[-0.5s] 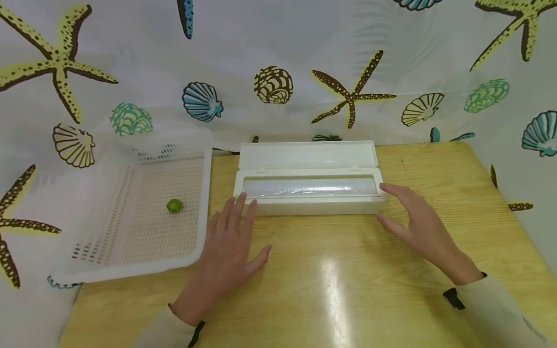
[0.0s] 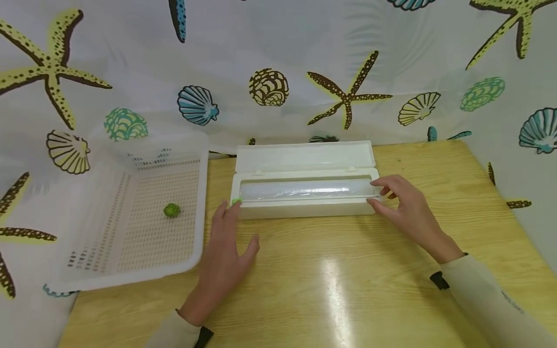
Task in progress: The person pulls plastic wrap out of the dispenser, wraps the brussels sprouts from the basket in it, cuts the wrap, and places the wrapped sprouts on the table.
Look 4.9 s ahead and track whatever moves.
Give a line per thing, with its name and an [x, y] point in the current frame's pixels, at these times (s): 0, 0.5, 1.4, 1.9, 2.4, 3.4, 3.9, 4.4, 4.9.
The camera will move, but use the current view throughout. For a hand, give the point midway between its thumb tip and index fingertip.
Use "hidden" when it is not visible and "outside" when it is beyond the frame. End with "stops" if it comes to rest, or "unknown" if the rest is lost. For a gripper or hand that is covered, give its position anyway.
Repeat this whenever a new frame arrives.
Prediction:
left hand: [237, 213] [232, 202] [234, 193] [232, 193] [231, 193] [236, 195] [259, 196] [257, 195] [254, 195]
right hand: [347, 191] [346, 192] [350, 191] [350, 192] [343, 193] [346, 186] [343, 181] [336, 181] [337, 182]

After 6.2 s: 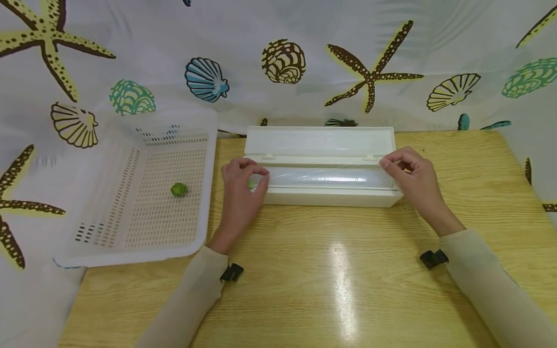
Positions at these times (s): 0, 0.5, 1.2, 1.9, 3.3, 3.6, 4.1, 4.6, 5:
left hand: [256, 176] [252, 174] [246, 170] [244, 166] [240, 160] [239, 161] [237, 159] [235, 159] [232, 159]
right hand: [357, 164] [358, 165] [358, 164] [360, 161] [366, 160] [368, 160] [372, 159] [376, 156] [377, 154]

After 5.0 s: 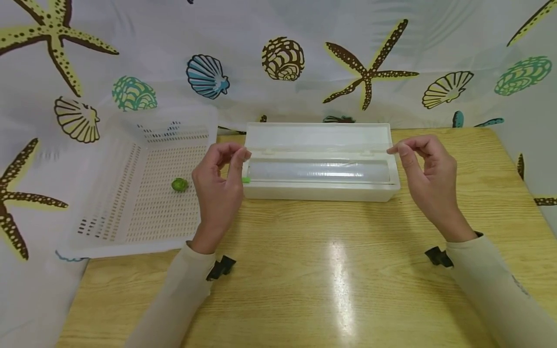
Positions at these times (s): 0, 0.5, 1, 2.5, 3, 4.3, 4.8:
clear plastic wrap sheet: [319, 164] [318, 164] [320, 162] [323, 160] [323, 168] [325, 198] [323, 208]
left hand: [233, 153] [231, 152] [229, 150] [225, 157] [226, 171] [244, 225] [243, 238]
right hand: [374, 150] [377, 148] [381, 145] [393, 142] [396, 148] [402, 185] [391, 212]

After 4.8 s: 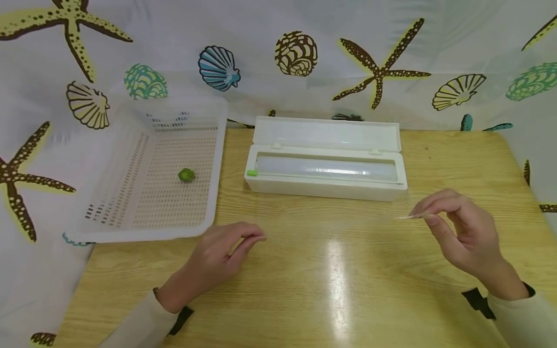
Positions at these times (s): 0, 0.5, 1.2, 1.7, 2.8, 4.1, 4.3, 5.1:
clear plastic wrap sheet: [332, 205] [329, 212] [328, 220] [326, 224] stops
left hand: [250, 231] [244, 239] [240, 245] [239, 258] [245, 259] [244, 265] [243, 265] [244, 260]
right hand: [400, 211] [388, 231] [384, 252] [378, 262] [365, 266] [364, 268] [368, 271] [375, 242]

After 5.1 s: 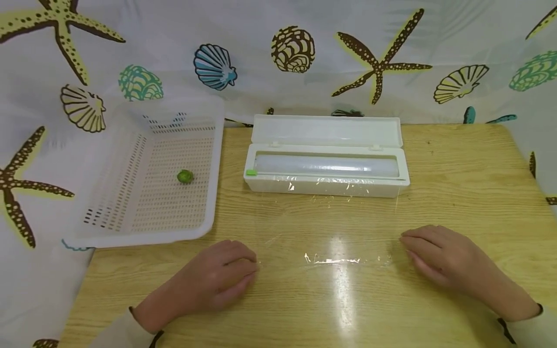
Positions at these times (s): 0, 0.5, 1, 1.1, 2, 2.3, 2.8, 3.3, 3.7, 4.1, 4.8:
left hand: [244, 262] [225, 219] [187, 180] [181, 173] [168, 154] [173, 156] [182, 170] [186, 177] [187, 178] [185, 180] [187, 174]
right hand: [378, 240] [379, 210] [380, 189] [379, 184] [369, 176] [368, 175] [366, 174] stops

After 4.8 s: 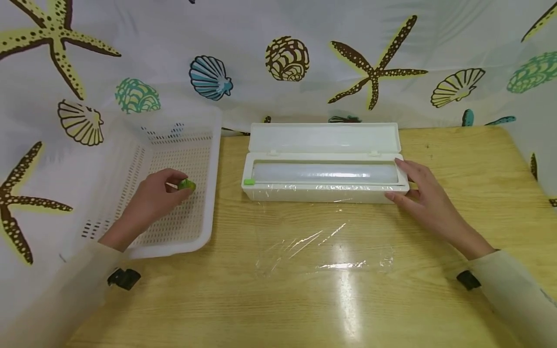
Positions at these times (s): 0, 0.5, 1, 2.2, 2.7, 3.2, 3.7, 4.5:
green brussels sprout: [186, 186] [187, 176] [203, 174] [259, 199] [281, 219] [299, 238] [315, 251] [319, 256]
left hand: [185, 183] [186, 175] [199, 175] [249, 200] [269, 217] [285, 235] [300, 245] [302, 249]

